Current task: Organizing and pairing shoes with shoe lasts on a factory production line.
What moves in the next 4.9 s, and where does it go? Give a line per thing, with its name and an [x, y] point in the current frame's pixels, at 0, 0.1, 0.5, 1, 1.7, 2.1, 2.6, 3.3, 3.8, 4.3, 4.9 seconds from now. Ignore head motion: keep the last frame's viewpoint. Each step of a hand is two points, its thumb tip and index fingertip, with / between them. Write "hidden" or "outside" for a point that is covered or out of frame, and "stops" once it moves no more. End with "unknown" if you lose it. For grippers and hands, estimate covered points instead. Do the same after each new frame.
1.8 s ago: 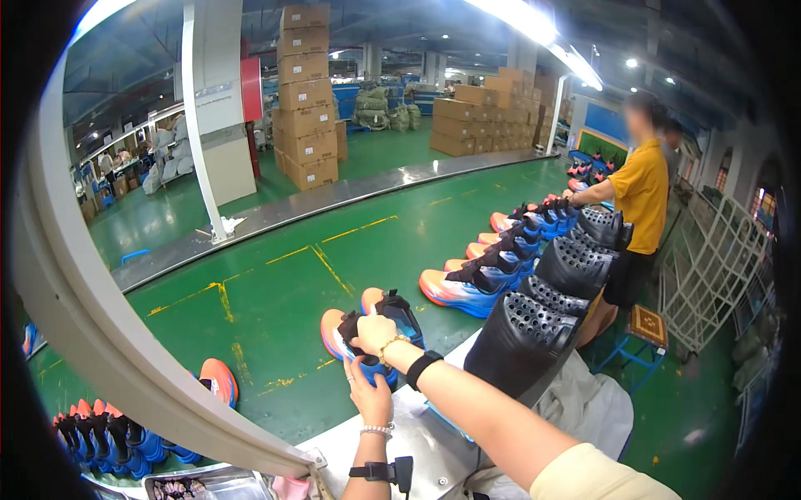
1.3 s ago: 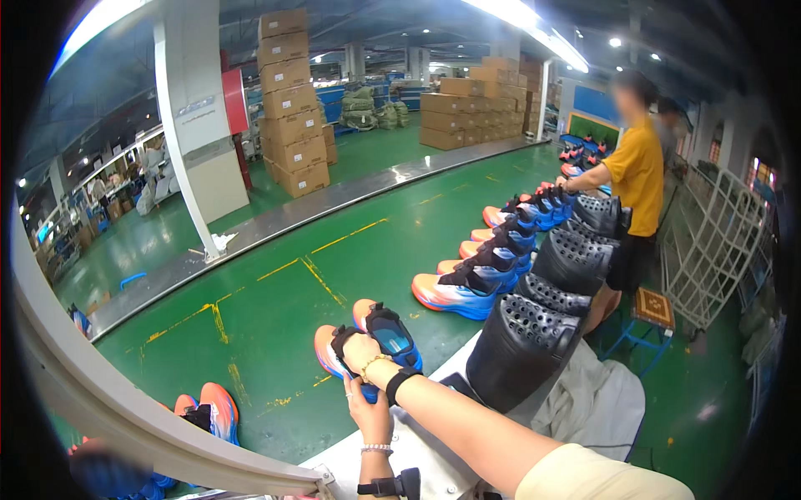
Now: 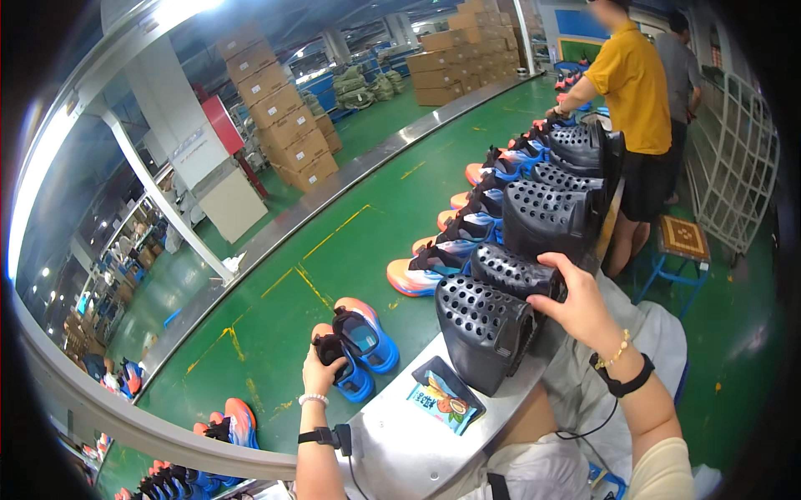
orange and blue sneaker: [343, 367] [343, 367] [325, 366] [293, 391] stops
orange and blue sneaker: [365, 335] [365, 335] [365, 335] [350, 350] [333, 344] [332, 345] [331, 339] [320, 358] stops
orange and blue sneaker: [419, 275] [419, 275] [419, 275] [419, 275] [419, 275] [419, 275] [419, 275] [408, 290] [391, 289] [379, 323] [381, 331]
orange and blue sneaker: [442, 254] [442, 254] [442, 254] [442, 254] [442, 254] [442, 254] [442, 254] [429, 264] [415, 264] [407, 296] [404, 308]
black perforated shoe last: [513, 274] [512, 273] [523, 233] [345, 338] hidden hidden hidden hidden hidden hidden hidden
black perforated shoe last: [483, 312] [483, 312] [483, 312] [483, 312] [483, 312] [483, 312] [483, 312] [491, 301] [495, 295] [496, 296] [504, 280]
left hand: [345, 360]/[321, 340] [345, 360]/[318, 342] [315, 355]/[298, 344] [374, 371]/[358, 358] [372, 374]/[361, 364] [370, 374]/[354, 365] [375, 371]/[359, 364] [420, 285]/[419, 264] [441, 284]/[437, 271] [412, 314]/[398, 309] [370, 327]/[363, 315]
right hand: [533, 299]/[544, 260] [532, 302]/[547, 260] [534, 285]/[553, 240] [346, 352]/[358, 335] [357, 337]/[362, 337] [343, 350]/[355, 340] [339, 342]/[350, 338] [495, 324]/[536, 302] [500, 325]/[537, 310] [505, 324]/[541, 303] [510, 317]/[560, 288]

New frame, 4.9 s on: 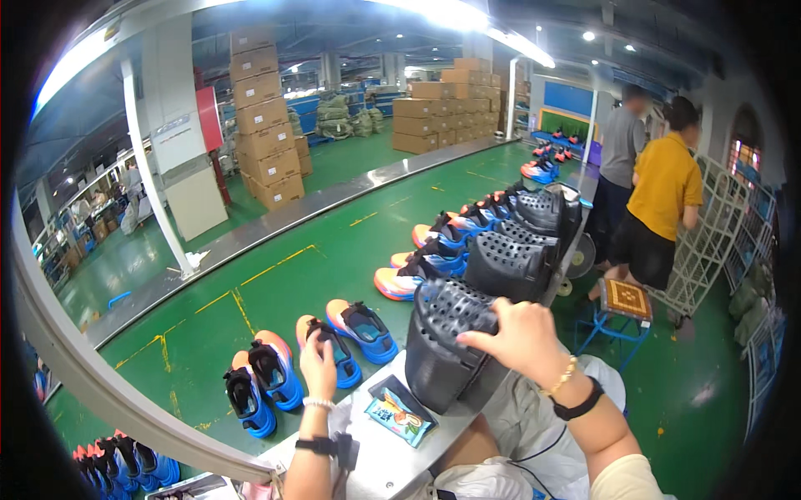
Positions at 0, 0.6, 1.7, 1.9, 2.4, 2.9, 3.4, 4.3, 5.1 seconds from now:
orange and blue sneaker: [330, 351] [317, 356] [310, 351] [312, 350] [308, 358] [303, 364] [293, 371] stops
orange and blue sneaker: [363, 331] [363, 331] [363, 331] [363, 331] [363, 331] [363, 331] [346, 338] [329, 342] [320, 342]
black perforated shoe last: [453, 312] [325, 346] hidden hidden hidden hidden hidden hidden hidden
black perforated shoe last: [472, 302] [472, 302] [472, 302] [472, 302] [472, 302] [472, 302] [477, 295] [334, 334] hidden
left hand: [322, 345]/[316, 334] [337, 382]/[310, 365] [317, 364]/[297, 336] [319, 364]/[303, 340] [304, 376]/[293, 358] [297, 369]/[277, 340] [346, 334]/[332, 314] [357, 371]/[343, 360] [355, 375]/[340, 364]
right hand: [456, 341]/[499, 323] [319, 354]/[335, 337] [319, 393]/[325, 389] [318, 394]/[320, 392] [312, 402]/[313, 402] [413, 390]/[401, 343] [489, 319]/[501, 285] [333, 345]/[343, 332] [334, 353]/[340, 345]

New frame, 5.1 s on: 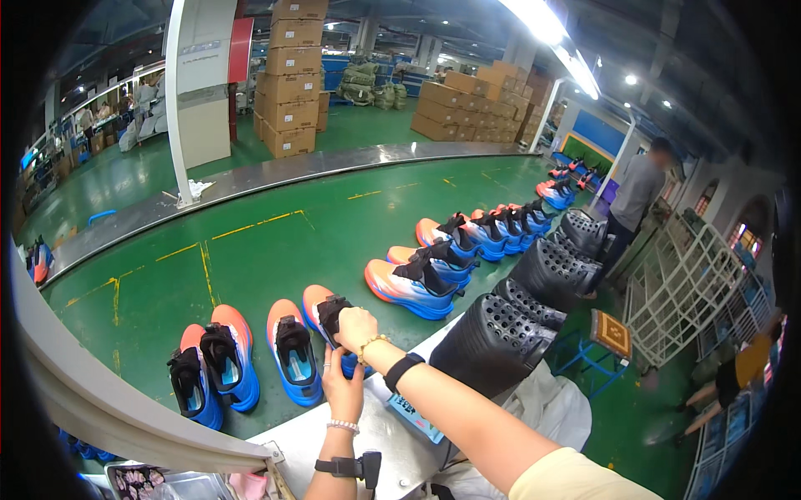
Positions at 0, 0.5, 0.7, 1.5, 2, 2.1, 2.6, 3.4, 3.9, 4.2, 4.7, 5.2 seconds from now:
orange and blue sneaker: [328, 321] [324, 321] [320, 322] [273, 335] stops
orange and blue sneaker: [408, 289] [408, 289] [408, 289] [408, 289] [362, 277] [363, 279] [356, 319] [336, 320] [328, 322] [326, 325] [313, 324] [309, 314]
orange and blue sneaker: [428, 266] [428, 266] [428, 266] [428, 266] [396, 264] [400, 265] [397, 297] [377, 304] stops
black perforated shoe last: [517, 325] [517, 325] [517, 325] [524, 323] [516, 326] [517, 325] [516, 322] [514, 323] [383, 338] [337, 313] hidden hidden
left hand: [360, 366]/[346, 351] [357, 365]/[341, 351] [357, 366]/[342, 352] [351, 320]/[345, 300] [420, 286]/[408, 263] [421, 289]/[409, 270] [384, 318]/[370, 306] [349, 311]/[339, 280] [358, 360]/[331, 339] [355, 363]/[331, 344] [348, 374]/[338, 353] [313, 364]/[305, 352]
right hand: [337, 335]/[345, 326] [329, 327]/[341, 325] [326, 325]/[337, 326] [525, 340]/[552, 329] [517, 354]/[541, 340] [518, 353]/[542, 339] [517, 352]/[541, 336] [524, 345]/[549, 335] [392, 341]/[418, 316] [340, 327]/[358, 310] [322, 321]/[327, 319] [356, 383]/[356, 373]

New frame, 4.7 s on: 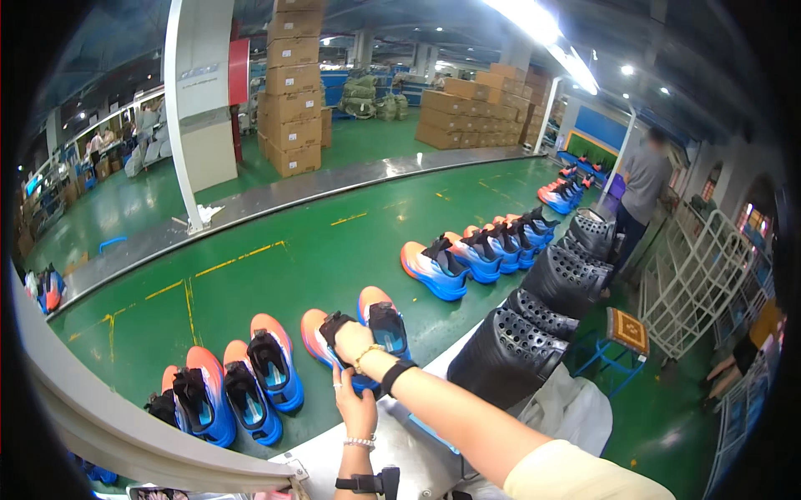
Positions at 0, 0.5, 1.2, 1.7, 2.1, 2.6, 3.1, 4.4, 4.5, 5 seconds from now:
orange and blue sneaker: [328, 344] [340, 336] [384, 339] [346, 362] stops
orange and blue sneaker: [384, 322] [384, 322] [384, 322] [386, 330] [377, 330] [376, 334] [365, 328] [358, 321] [354, 321] [302, 347]
black perforated shoe last: [543, 314] [543, 314] [545, 310] [542, 316] [564, 275] [381, 327] hidden hidden hidden hidden
black perforated shoe last: [527, 340] [527, 340] [527, 340] [527, 340] [527, 340] [527, 340] [527, 340] [527, 340] [527, 340] [527, 322]
left hand: [364, 391]/[354, 372] [329, 382]/[322, 371] [367, 351]/[367, 347] [382, 326]/[383, 287] [388, 364]/[374, 343] [398, 366]/[387, 353] [396, 365]/[385, 354] [391, 362]/[377, 351] [388, 360]/[373, 349] [409, 316]/[397, 293]
right hand: [337, 340]/[342, 338] [369, 402]/[369, 392] [559, 332]/[570, 310] [553, 342]/[567, 316] [573, 316]/[586, 285] [386, 338]/[398, 324] [382, 342]/[389, 336] [366, 337]/[371, 337] [365, 343]/[371, 341] [545, 341]/[568, 333]

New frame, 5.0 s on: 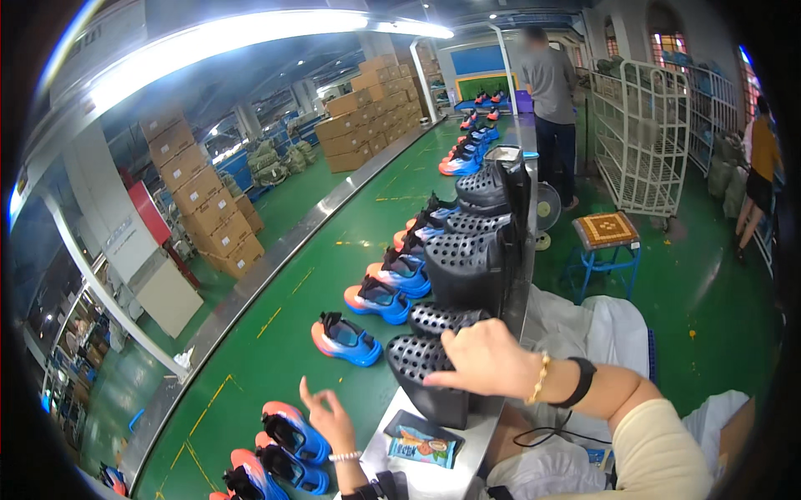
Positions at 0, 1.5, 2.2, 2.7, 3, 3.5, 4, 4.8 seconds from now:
orange and blue sneaker: [345, 340] [333, 405] [328, 412] [321, 419] [309, 420] [306, 419] [326, 420] [319, 424]
black perforated shoe last: [419, 359] [424, 362] [431, 352] [320, 419] hidden hidden hidden hidden
left hand: [326, 396]/[303, 383] [327, 395]/[309, 382] [332, 407]/[303, 395] [347, 438]/[317, 433] [351, 437]/[328, 430] [350, 441]/[334, 432] [308, 436]/[289, 431] [316, 422]/[294, 409]
right hand: [431, 383]/[464, 354] [440, 384]/[474, 352] [441, 374]/[478, 341] [322, 421]/[338, 395] [317, 421]/[321, 410] [307, 412]/[317, 411] [423, 358]/[421, 338] [466, 335]/[470, 297]

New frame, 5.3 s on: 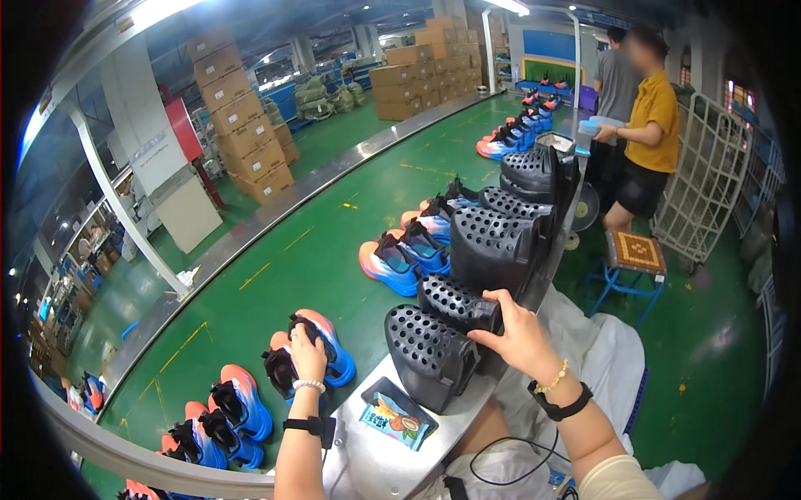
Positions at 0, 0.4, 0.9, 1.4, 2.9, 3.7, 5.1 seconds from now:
orange and blue sneaker: [324, 346] [324, 349] [318, 351] [313, 352] [284, 356] [286, 366] [286, 366]
orange and blue sneaker: [389, 267] [389, 267] [389, 267] [389, 267] [389, 267] [372, 277] [328, 352]
orange and blue sneaker: [419, 251] [419, 251] [419, 251] [419, 251] [419, 251] [403, 260] [361, 324]
black perforated shoe last: [458, 302] [461, 305] [365, 339] [307, 349] hidden hidden hidden
black perforated shoe last: [427, 337] [427, 337] [427, 337] [427, 337] [427, 337] [432, 328] [432, 305]
left hand: [315, 339]/[300, 321] [317, 356]/[311, 343] [328, 378]/[306, 358] [340, 383]/[329, 370] [313, 380]/[300, 371] [411, 283]/[405, 264] [312, 354]/[309, 345]
right hand: [472, 335]/[491, 297] [475, 334]/[494, 297] [397, 372]/[408, 317] [314, 357]/[318, 345] [285, 402]/[297, 396] [442, 359]/[479, 339] [444, 335]/[497, 310]

